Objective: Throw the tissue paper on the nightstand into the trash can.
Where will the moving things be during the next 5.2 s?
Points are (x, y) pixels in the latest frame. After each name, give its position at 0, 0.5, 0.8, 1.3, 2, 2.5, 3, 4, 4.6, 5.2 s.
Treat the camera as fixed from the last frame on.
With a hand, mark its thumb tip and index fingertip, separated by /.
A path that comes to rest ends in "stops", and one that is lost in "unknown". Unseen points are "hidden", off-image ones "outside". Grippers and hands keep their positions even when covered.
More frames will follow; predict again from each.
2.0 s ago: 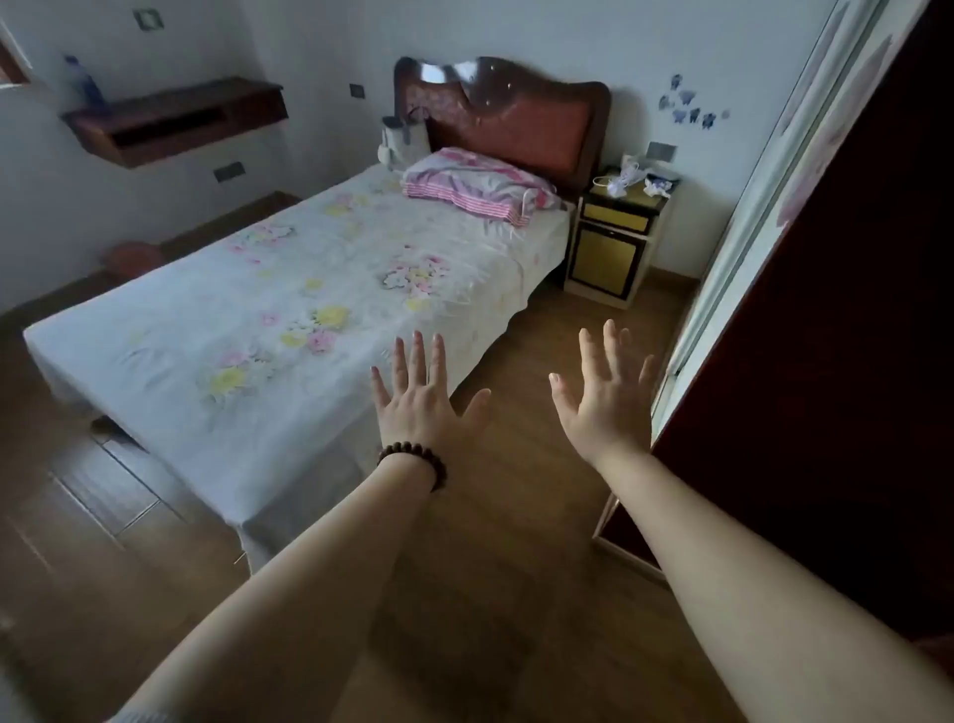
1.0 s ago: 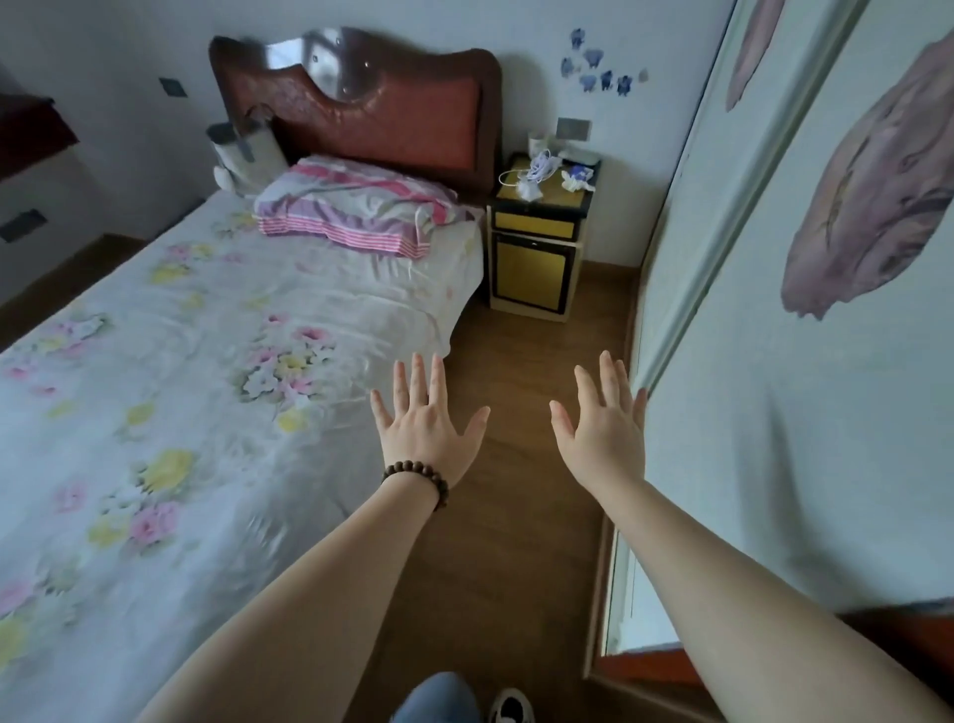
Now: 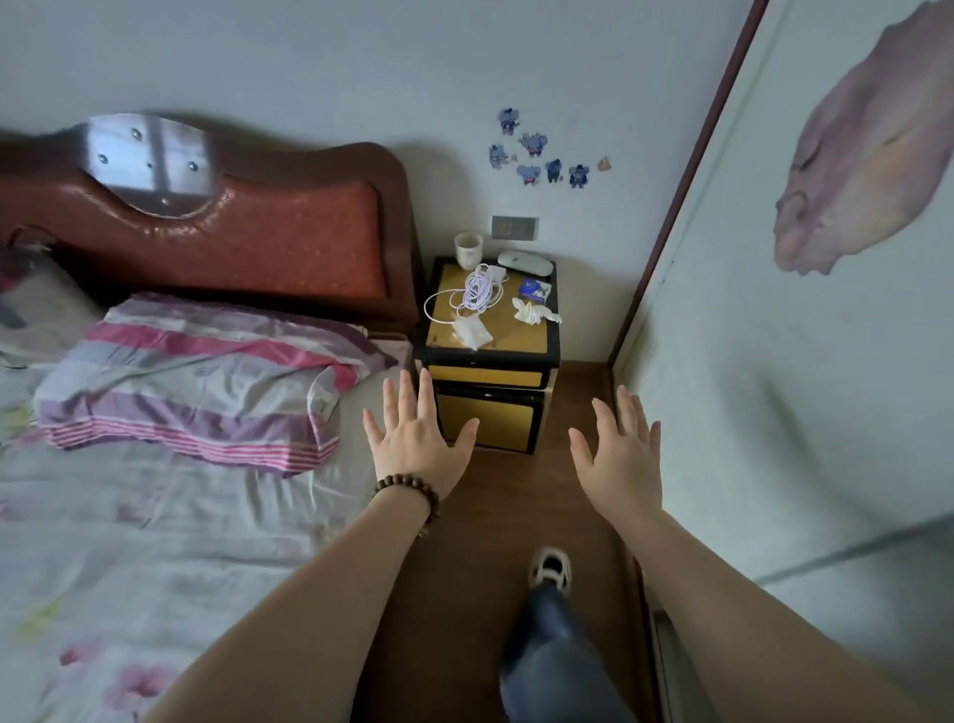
white tissue paper: (473, 331) (473, 331) (473, 331) (473, 331) (470, 329) (398, 248) (267, 361) hidden hidden hidden
crumpled white tissue paper: (534, 312) (534, 312) (534, 312) (534, 312) (515, 326) (459, 246) (329, 298) hidden hidden hidden
left hand: (471, 415)/(420, 366) (482, 299)/(446, 276) (483, 323)/(447, 307) (504, 338)/(466, 307) (465, 332)/(462, 320) (384, 250)/(386, 241) (265, 368)/(253, 355) unknown
right hand: (576, 430)/(596, 401) (552, 292)/(562, 280) (535, 303)/(542, 294) (522, 314)/(541, 296) (515, 326)/(507, 319) (462, 241)/(454, 230) (342, 295)/(315, 288) unknown

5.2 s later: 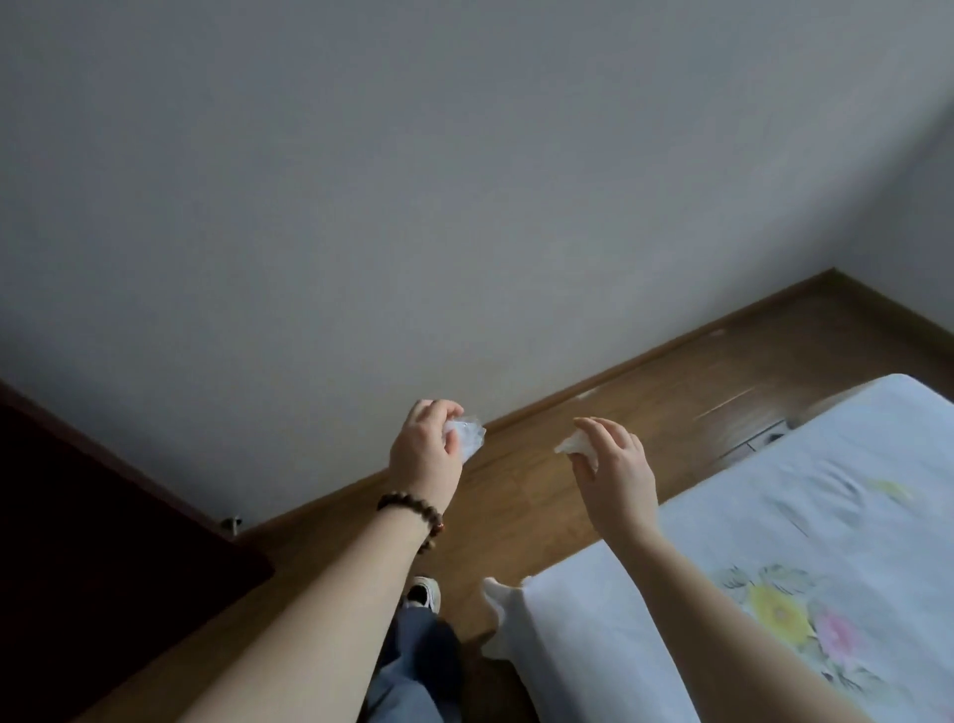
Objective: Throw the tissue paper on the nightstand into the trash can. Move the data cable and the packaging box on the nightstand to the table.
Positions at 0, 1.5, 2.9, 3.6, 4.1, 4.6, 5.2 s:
white tissue paper: (465, 435) (848, 189) outside outside outside hidden hidden
crumpled white tissue paper: (577, 444) (925, 234) outside outside outside outside outside
left hand: (444, 427)/(457, 414) (839, 184)/(851, 180) outside outside outside outside outside
right hand: (577, 458)/(578, 422) (923, 240)/(938, 232) outside outside outside outside outside

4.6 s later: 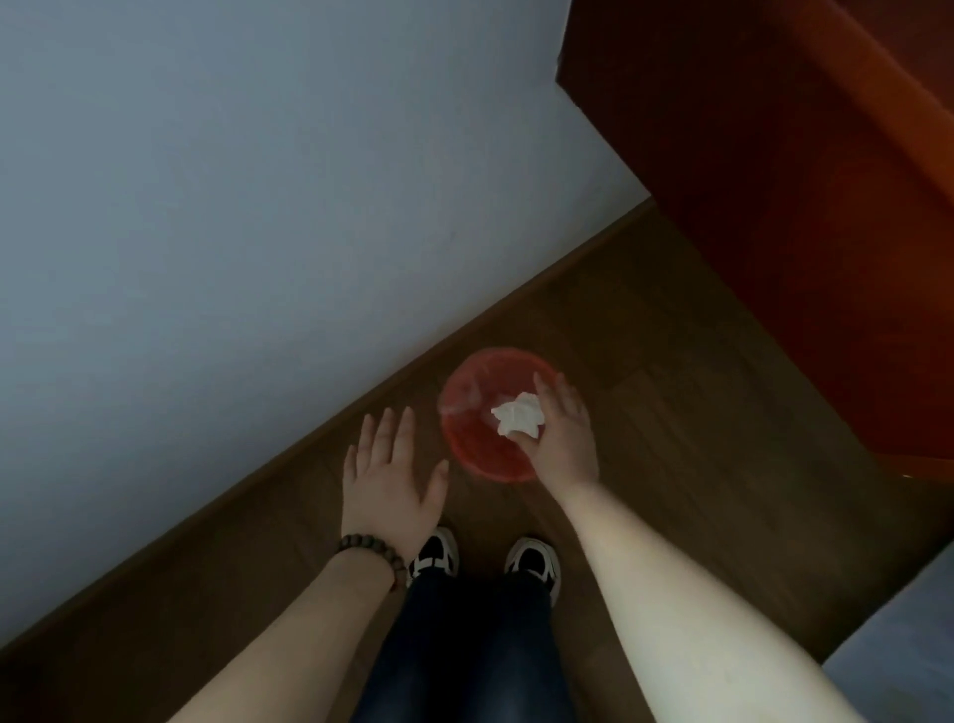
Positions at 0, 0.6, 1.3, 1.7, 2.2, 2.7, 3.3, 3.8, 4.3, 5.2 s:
crumpled white tissue paper: (519, 416) (600, 504) hidden hidden hidden hidden hidden hidden hidden hidden
left hand: (441, 455)/(405, 405) (630, 531)/(557, 371) outside unknown
right hand: (510, 429)/(538, 372) (790, 593)/(821, 473) unknown

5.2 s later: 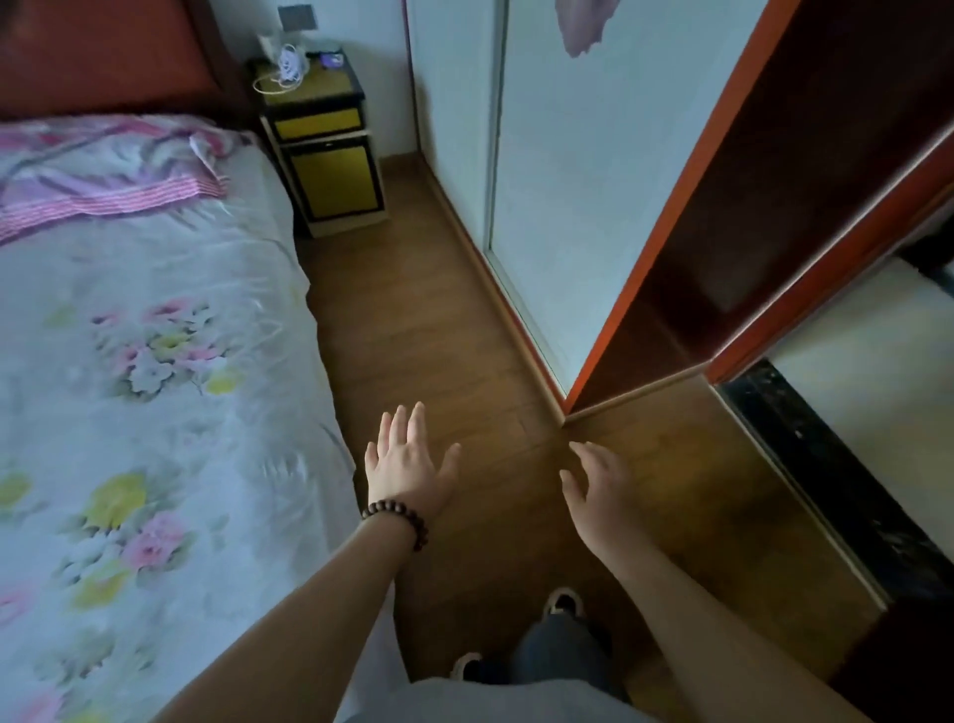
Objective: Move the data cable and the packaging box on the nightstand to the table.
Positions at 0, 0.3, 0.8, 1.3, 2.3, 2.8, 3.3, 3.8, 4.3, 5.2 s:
coiled white data cable with charger: (291, 66) (291, 66) (291, 66) (291, 66) (291, 66) (291, 66) (292, 56) outside outside (314, 69)
small blue packaging box: (332, 60) (332, 60) (332, 60) (332, 60) (332, 60) (332, 60) (328, 65) outside outside (265, 61)
left hand: (453, 437)/(414, 397) (445, 311)/(404, 289) (413, 189)/(377, 177) (316, 91)/(286, 81) (303, 32)/(281, 31) (324, 62)/(284, 57) (300, 59)/(287, 61) outside outside (302, 46)/(307, 50)
right hand: (563, 468)/(570, 440) (529, 307)/(532, 289) (468, 180)/(465, 170) (374, 87)/(374, 81) (336, 21)/(337, 19) (328, 54)/(330, 46) (330, 71)/(330, 60) (280, 1)/outside outside (277, 61)/(244, 61)

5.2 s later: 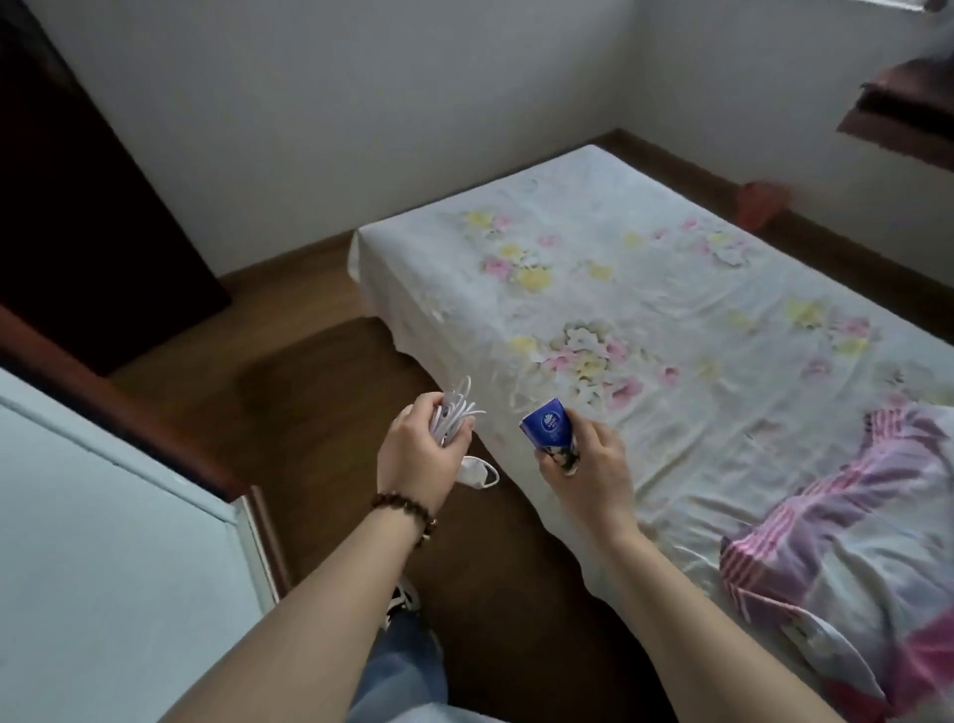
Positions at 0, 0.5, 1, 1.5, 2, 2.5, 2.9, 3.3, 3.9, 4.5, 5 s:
coiled white data cable with charger: (452, 416) (302, 302) (281, 213) (286, 133) (280, 91) (328, 62) (401, 45) (461, 36) (550, 14) (659, 12) (752, 22)
small blue packaging box: (550, 432) (371, 295) (341, 195) (343, 130) (328, 97) (368, 83) (434, 65) (484, 56) (568, 35) (664, 38) (738, 50)
left hand: (473, 420)/(456, 407) (313, 300)/(300, 294) (289, 207)/(278, 205) (295, 127)/(285, 126) (284, 87)/(278, 87) (331, 60)/(327, 58) (405, 44)/(404, 42) (464, 35)/(465, 33) (552, 13)/(553, 14) (660, 12)/(662, 12) (751, 22)/(756, 24)
right hand: (540, 450)/(567, 406) (365, 312)/(380, 273) (339, 206)/(347, 180) (340, 139)/(347, 120) (325, 104)/(336, 90) (363, 88)/(378, 80) (429, 70)/(444, 64) (479, 58)/(493, 56) (562, 37)/(578, 35) (658, 40)/(674, 39) (732, 50)/(746, 50)

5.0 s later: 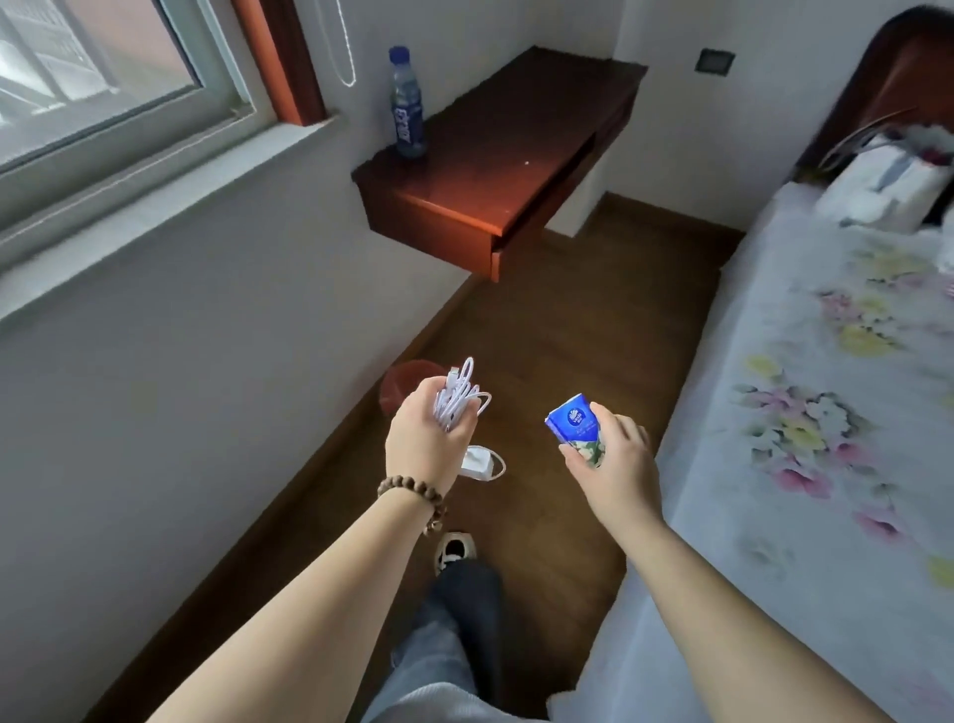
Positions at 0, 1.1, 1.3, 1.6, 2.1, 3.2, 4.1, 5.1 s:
coiled white data cable with charger: (456, 397) (676, 16) outside outside outside (556, 8) outside outside
small blue packaging box: (577, 428) (705, 148) (721, 114) (713, 74) (656, 20) (578, 32) (571, 54) (535, 53)
left hand: (475, 398)/(455, 386) (652, 102)/(639, 102) (674, 64)/(659, 68) (670, 17)/(657, 21) outside (544, 67)/(518, 63) (552, 73)/(527, 70) (511, 67)/(481, 80)
right hand: (559, 446)/(592, 406) (693, 157)/(717, 137) (709, 122)/(730, 104) (703, 82)/(719, 65) (651, 28)/(656, 15) (579, 36)/(573, 25) (572, 58)/(564, 50) (543, 63)/(530, 47)

